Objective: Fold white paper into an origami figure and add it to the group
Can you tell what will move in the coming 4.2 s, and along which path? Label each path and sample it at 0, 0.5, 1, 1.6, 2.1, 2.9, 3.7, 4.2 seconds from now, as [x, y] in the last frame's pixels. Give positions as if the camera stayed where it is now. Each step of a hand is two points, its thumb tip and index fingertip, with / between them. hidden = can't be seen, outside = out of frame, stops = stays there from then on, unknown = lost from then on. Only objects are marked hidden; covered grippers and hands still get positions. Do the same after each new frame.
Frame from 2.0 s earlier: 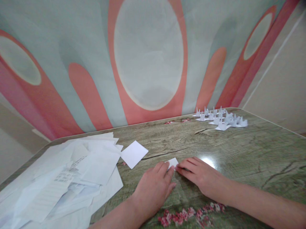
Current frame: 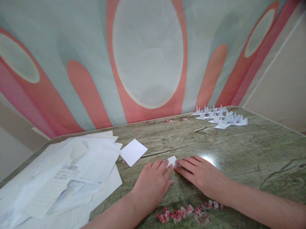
left hand: [172, 181]/[174, 167] [170, 180]/[172, 167] [166, 178]/[168, 167] [177, 187]/[176, 168] [173, 182]/[170, 168] [167, 173]/[170, 163] [170, 173]/[173, 169] [172, 178]/[173, 172]
right hand: [185, 175]/[176, 169] [185, 175]/[175, 169] [186, 174]/[176, 170] [187, 175]/[177, 169] [186, 170]/[175, 170] [185, 170]/[175, 169] [176, 167]/[175, 169] [173, 165]/[175, 168]

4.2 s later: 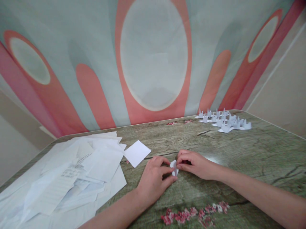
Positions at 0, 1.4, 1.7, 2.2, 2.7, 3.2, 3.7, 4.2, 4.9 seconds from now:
left hand: [176, 180]/[178, 174] [168, 183]/[181, 177] [169, 186]/[181, 179] [169, 186]/[179, 178] [168, 188]/[179, 178] [164, 189]/[177, 178] [166, 191]/[178, 179] stops

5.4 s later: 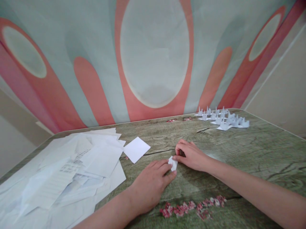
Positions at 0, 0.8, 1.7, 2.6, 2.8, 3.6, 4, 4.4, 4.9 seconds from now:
small folded white origami paper: [173, 163] [173, 162] [172, 163] [171, 163] [172, 163] [172, 163] [172, 165] [174, 169] [178, 157]
left hand: [168, 184]/[179, 175] [166, 185]/[177, 175] [167, 183]/[179, 174] [166, 188]/[178, 178] [165, 188]/[178, 177] [177, 194]/[183, 178] [167, 165]/[168, 162] [173, 159]/[170, 159] [177, 150]/[174, 149]
right hand: [174, 158]/[178, 156] [181, 173]/[174, 170] [183, 168]/[171, 162] [184, 162]/[173, 158] [185, 160]/[175, 155] [177, 163]/[177, 160] [176, 164]/[178, 161] [176, 165]/[178, 161] [178, 159]/[185, 167]

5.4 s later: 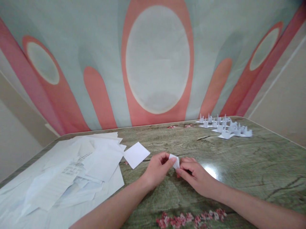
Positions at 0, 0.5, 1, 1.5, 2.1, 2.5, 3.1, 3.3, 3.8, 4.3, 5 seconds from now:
small folded white origami paper: [175, 162] [176, 163] [177, 167] [178, 167] [174, 168] [175, 165] [176, 164] stops
left hand: [176, 159]/[175, 163] [176, 163]/[175, 161] [177, 163]/[179, 167] [178, 163]/[180, 166] [177, 162]/[176, 160] [175, 164]/[175, 160] [169, 162]/[175, 156] [170, 162]/[176, 159] [172, 167]/[176, 167] [175, 172]/[176, 169] [175, 171]/[176, 169]
right hand: [177, 171]/[181, 180] [179, 164]/[178, 160] [181, 164]/[181, 167] [181, 167]/[179, 167] [177, 167]/[179, 173] [180, 164]/[181, 170] [182, 162]/[180, 160] [182, 163]/[180, 162] [182, 164]/[179, 164] [185, 166]/[178, 163] [186, 164]/[180, 161]

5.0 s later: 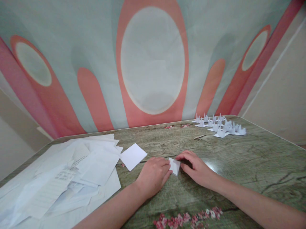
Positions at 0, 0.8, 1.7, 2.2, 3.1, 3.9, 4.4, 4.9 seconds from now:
left hand: [172, 172]/[173, 169] [172, 173]/[173, 169] [172, 173]/[173, 169] [172, 173]/[172, 169] [172, 173]/[174, 168] [173, 173]/[174, 167] [171, 172]/[174, 164] [168, 170]/[173, 161]

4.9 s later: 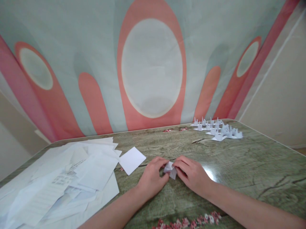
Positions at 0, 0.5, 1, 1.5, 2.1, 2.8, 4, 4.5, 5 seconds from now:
left hand: [167, 174]/[172, 165] [167, 172]/[172, 165] [171, 171]/[173, 166] [170, 170]/[172, 166] [170, 171]/[171, 165] [169, 171]/[169, 166] [167, 168]/[170, 165] stops

